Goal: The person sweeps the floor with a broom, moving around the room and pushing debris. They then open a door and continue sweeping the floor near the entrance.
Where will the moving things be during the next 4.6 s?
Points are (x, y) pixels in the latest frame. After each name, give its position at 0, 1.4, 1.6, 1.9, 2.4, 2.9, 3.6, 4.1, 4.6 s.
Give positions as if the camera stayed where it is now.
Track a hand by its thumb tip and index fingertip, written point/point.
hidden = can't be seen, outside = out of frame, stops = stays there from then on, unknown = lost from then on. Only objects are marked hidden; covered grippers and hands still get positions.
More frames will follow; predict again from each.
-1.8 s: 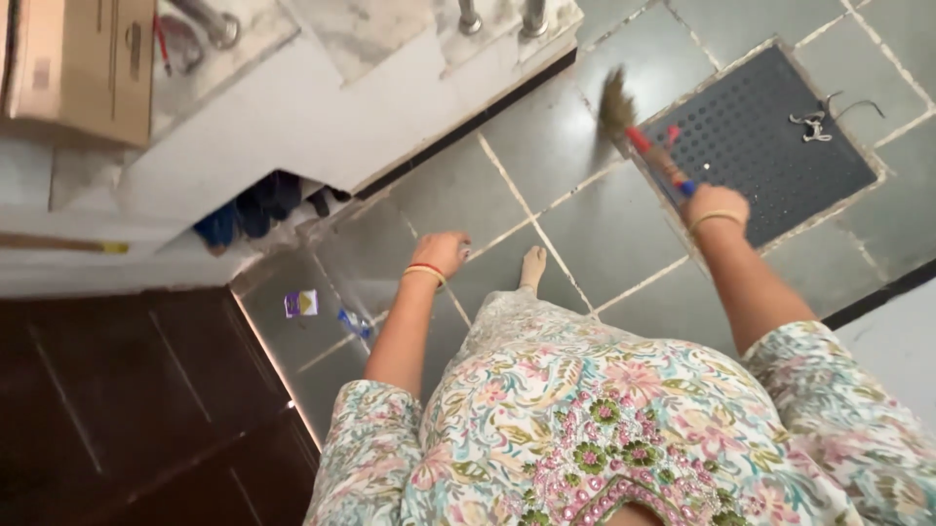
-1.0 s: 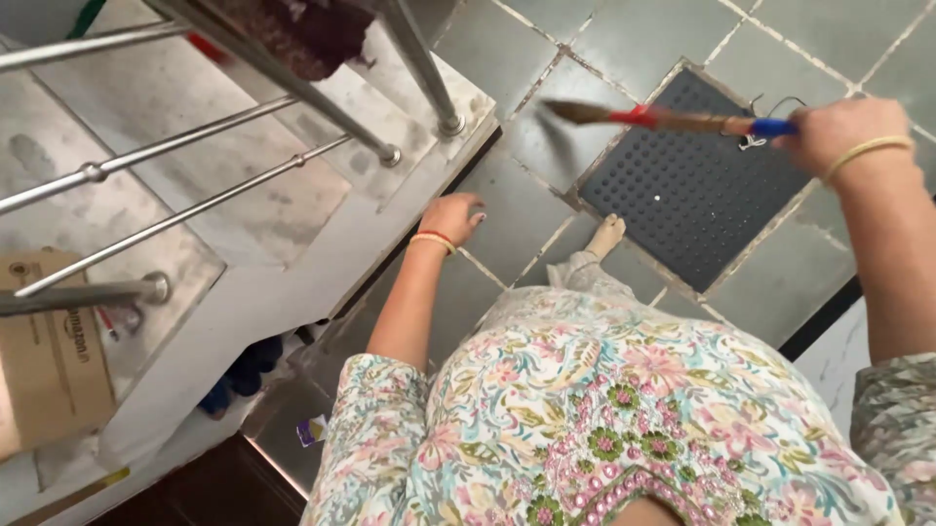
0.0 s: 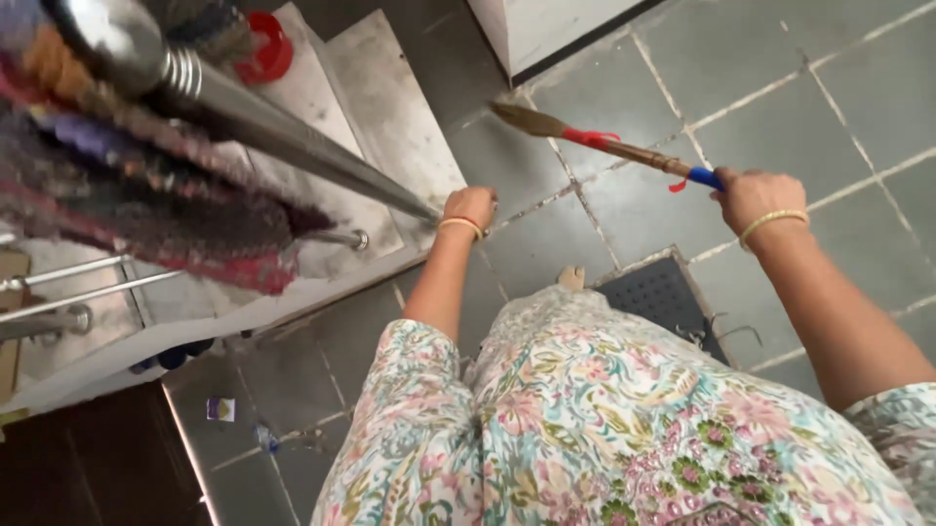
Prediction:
grass broom with red and blue handle: (607, 145) (696, 189) (683, 217) (715, 93) (817, 217) (767, 165) (700, 58) outside outside
left hand: (493, 207)/(493, 202) (672, 278)/(662, 275) (694, 298)/(683, 296) (749, 369)/(736, 366) (813, 382)/(797, 376) (817, 297)/(799, 294) (758, 142)/(739, 139) outside outside
right hand: (714, 199)/(721, 184) (779, 120)/(768, 111) (779, 131)/(764, 123) (850, 44)/(841, 23) (916, 168)/(896, 155) (920, 120)/(907, 113) (812, 50)/(809, 49) outside (922, 17)/(931, 24)

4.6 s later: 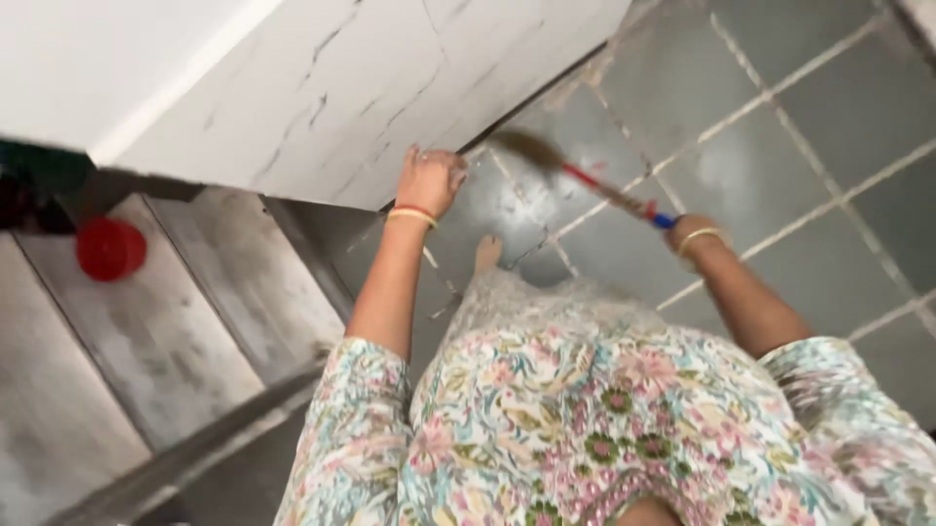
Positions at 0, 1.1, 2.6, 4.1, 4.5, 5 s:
grass broom with red and blue handle: (585, 178) (572, 308) (471, 261) (663, 135) (642, 129) (731, 61)
left hand: (463, 172)/(463, 161) (365, 48)/(372, 28) (344, 66)/(352, 37) outside outside outside
right hand: (666, 224)/(679, 224) (525, 360)/(534, 372) (473, 344)/(477, 347) (611, 228)/(617, 239) (638, 216)/(640, 220) (694, 154)/(694, 160)

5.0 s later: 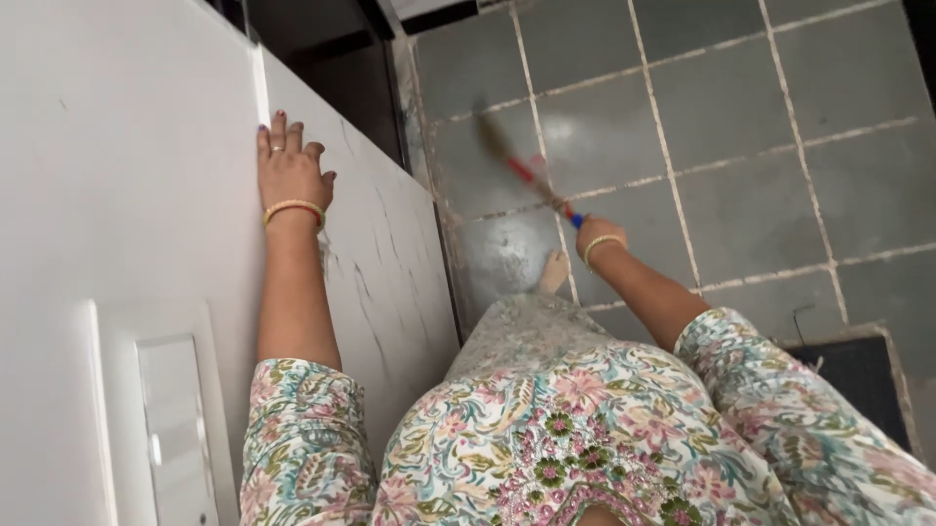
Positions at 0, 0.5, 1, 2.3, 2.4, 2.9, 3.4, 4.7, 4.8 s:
grass broom with red and blue handle: (526, 175) (544, 119) (472, 126) (536, 12) outside outside outside outside outside
left hand: (332, 174)/(317, 149) (311, 98)/(301, 73) (317, 89)/(307, 68) outside outside outside outside outside outside
right hand: (589, 226)/(593, 225) (597, 166)/(607, 172) (545, 147)/(557, 146) (586, 55)/(593, 62) (587, 39)/(599, 48) outside outside (666, 31)/(664, 52) (646, 6)/(649, 30)

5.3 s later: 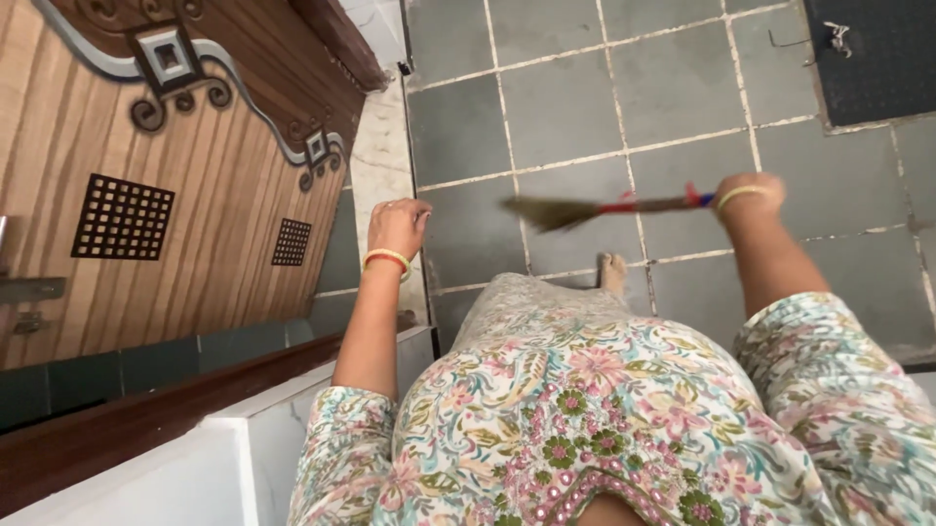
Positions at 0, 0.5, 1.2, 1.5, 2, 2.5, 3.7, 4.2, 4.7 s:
grass broom with red and blue handle: (617, 207) (539, 132) (533, 92) (494, 38) (480, 29) outside outside outside outside
left hand: (426, 215)/(426, 212) (378, 243)/(379, 240) (331, 201)/(332, 199) (339, 131)/(341, 128) (332, 71)/(333, 68) (349, 22)/(351, 19) outside outside outside
right hand: (717, 197)/(726, 198) (611, 179)/(627, 182) (582, 128)/(588, 126) (545, 83)/(560, 90) (540, 60)/(548, 61) (525, 35)/(541, 37) outside outside outside

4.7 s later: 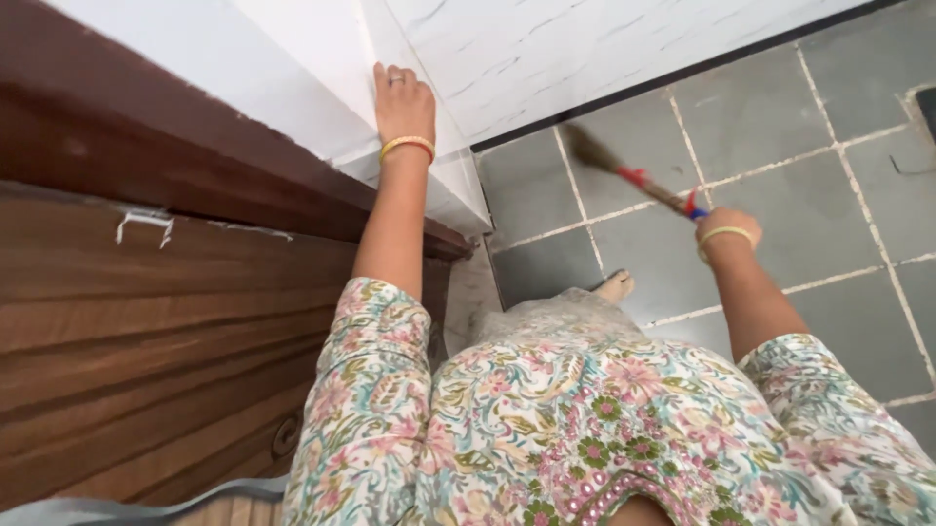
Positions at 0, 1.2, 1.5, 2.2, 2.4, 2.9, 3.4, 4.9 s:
grass broom with red and blue handle: (635, 178) (776, 129) (718, 145) (768, 129) (807, 127) (875, 160) (744, 201) (906, 249)
left hand: (419, 97)/(414, 89) (510, 85)/(501, 81) (608, 66)/(605, 63) outside outside outside outside (782, 7)/(784, 12)
right hand: (698, 224)/(713, 226) (824, 210)/(839, 218) (823, 189)/(833, 193) (865, 191)/(882, 198) (874, 182)/(884, 197) (796, 288)/(791, 303) (703, 221)/(712, 233) (771, 273)/(770, 293)

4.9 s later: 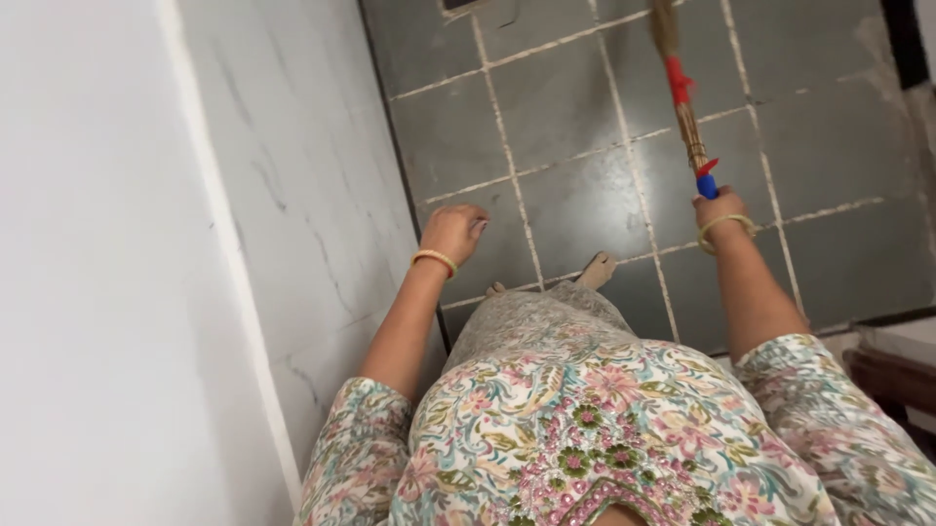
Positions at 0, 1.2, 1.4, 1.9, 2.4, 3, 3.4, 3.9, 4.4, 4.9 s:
grass broom with red and blue handle: (680, 91) (702, 24) (753, 74) (600, 56) outside outside outside (561, 11) outside outside
left hand: (483, 225)/(485, 220) (670, 138)/(664, 139) (672, 128)/(662, 131) (576, 111)/(568, 104) (600, 43)/(584, 47) (599, 20)/(581, 35) (600, 44)/(591, 56) (593, 68)/(589, 79) outside outside
right hand: (692, 197)/(708, 196) (765, 157)/(755, 138) (858, 131)/(825, 125) (904, 15)/(888, 4) outside outside outside outside outside outside

